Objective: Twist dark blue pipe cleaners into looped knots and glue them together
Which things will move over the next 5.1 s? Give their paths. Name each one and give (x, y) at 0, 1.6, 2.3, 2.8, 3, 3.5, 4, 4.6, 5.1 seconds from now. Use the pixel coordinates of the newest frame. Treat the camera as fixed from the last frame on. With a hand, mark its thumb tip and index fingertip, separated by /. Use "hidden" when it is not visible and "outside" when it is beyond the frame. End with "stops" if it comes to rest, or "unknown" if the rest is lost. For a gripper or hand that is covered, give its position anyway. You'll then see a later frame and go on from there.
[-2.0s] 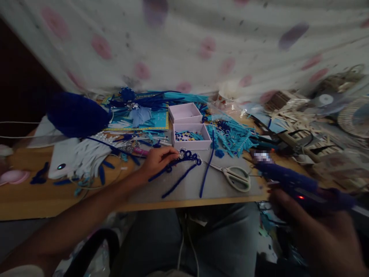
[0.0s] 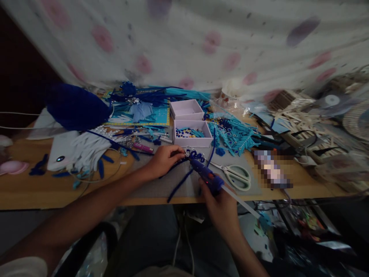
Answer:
blue hot glue gun: (209, 178) (267, 153) (345, 160) (305, 171) (304, 170) (303, 170) stops
right hand: (202, 180)/(201, 181) (254, 152)/(256, 156) (334, 161)/(330, 163) (297, 171)/(296, 173) (289, 171)/(292, 176) (297, 175)/(299, 166) (185, 153)/(184, 152) (186, 156)/(192, 155) (187, 155)/(194, 156)

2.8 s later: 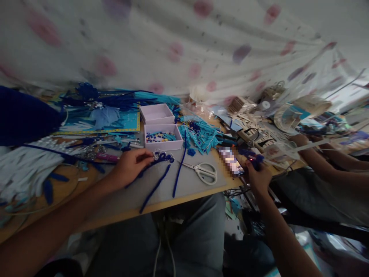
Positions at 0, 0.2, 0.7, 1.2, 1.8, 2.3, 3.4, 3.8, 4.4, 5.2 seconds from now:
left hand: (154, 158)/(154, 159) (154, 158)/(154, 159) (156, 159)/(156, 160) (157, 161)/(158, 161) (159, 162)/(158, 163) (159, 160)/(158, 157) (159, 160)/(161, 157) (161, 163)/(158, 160) (165, 162)/(162, 165) (165, 160)/(162, 157)
right hand: (248, 160)/(248, 162) (243, 161)/(246, 165) (243, 165)/(245, 157) (155, 158)/(155, 156) (155, 161)/(162, 159) (156, 159)/(164, 159) (160, 159)/(165, 160) (162, 159)/(163, 161) (166, 155)/(163, 158) (165, 155)/(164, 158)

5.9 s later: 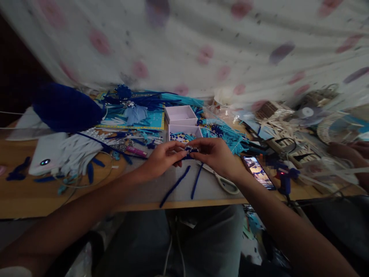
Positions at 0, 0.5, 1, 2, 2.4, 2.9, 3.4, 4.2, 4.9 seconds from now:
dark blue looped pipe cleaner piece: (190, 151) (187, 148) (187, 148) (190, 147) (189, 149) (190, 149) (194, 147) (191, 174) (190, 176)
left hand: (189, 154)/(187, 150) (188, 149)/(185, 142) (187, 148)/(185, 142) (188, 145)/(189, 137) (189, 141)/(192, 136) (189, 154)/(192, 139) (182, 163)/(181, 158) (193, 173)/(191, 178) (194, 175)/(191, 178)
right hand: (189, 154)/(186, 147) (189, 149)/(185, 141) (189, 147)/(188, 142) (189, 143)/(191, 138) (190, 145)/(191, 139) (192, 147)/(193, 142) (203, 147)/(206, 142) (202, 173)/(203, 169) (199, 177)/(199, 173)

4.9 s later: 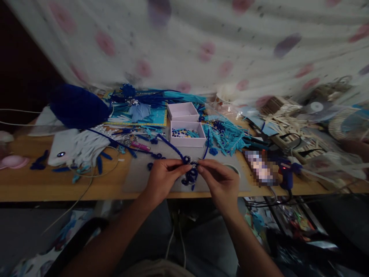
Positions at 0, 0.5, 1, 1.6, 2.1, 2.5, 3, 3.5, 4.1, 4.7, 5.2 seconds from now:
dark blue looped pipe cleaner piece: (190, 167) (189, 168) (190, 166) (192, 160) (191, 157) (192, 156) (191, 154) (191, 153) (190, 150) stops
left hand: (193, 166)/(190, 169) (192, 167)/(187, 174) (192, 167)/(192, 166) (190, 162)/(189, 154) (194, 162)/(190, 161) (194, 161)/(191, 160) (193, 158)/(190, 160) (192, 156)/(188, 158) stops
right hand: (198, 167)/(198, 164) (197, 169)/(196, 166) (197, 168)/(196, 161) (196, 162)/(200, 154) (195, 158)/(196, 149) (195, 155)/(195, 147) (194, 154)/(194, 145) (196, 149)/(192, 144) (192, 151)/(192, 142) stops

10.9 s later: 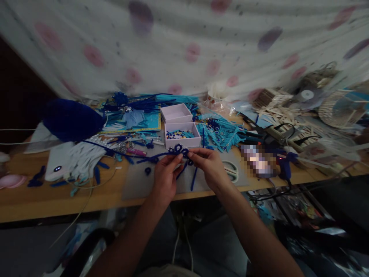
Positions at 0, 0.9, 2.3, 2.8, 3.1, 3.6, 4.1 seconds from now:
dark blue looped pipe cleaner piece: (180, 151) (180, 149) (179, 152) (178, 153) (180, 154) (178, 159) (166, 153)
left hand: (184, 154)/(179, 156) (184, 153)/(179, 154) (185, 154)/(180, 155) (183, 156)/(179, 157) (185, 157)/(181, 158) (183, 169)/(181, 166) (172, 157)/(174, 159)
right hand: (186, 153)/(187, 151) (189, 151)/(187, 149) (191, 157)/(192, 151) (192, 159)/(192, 156) (193, 159)/(191, 158) (190, 157)/(190, 155) (177, 155)/(176, 154)

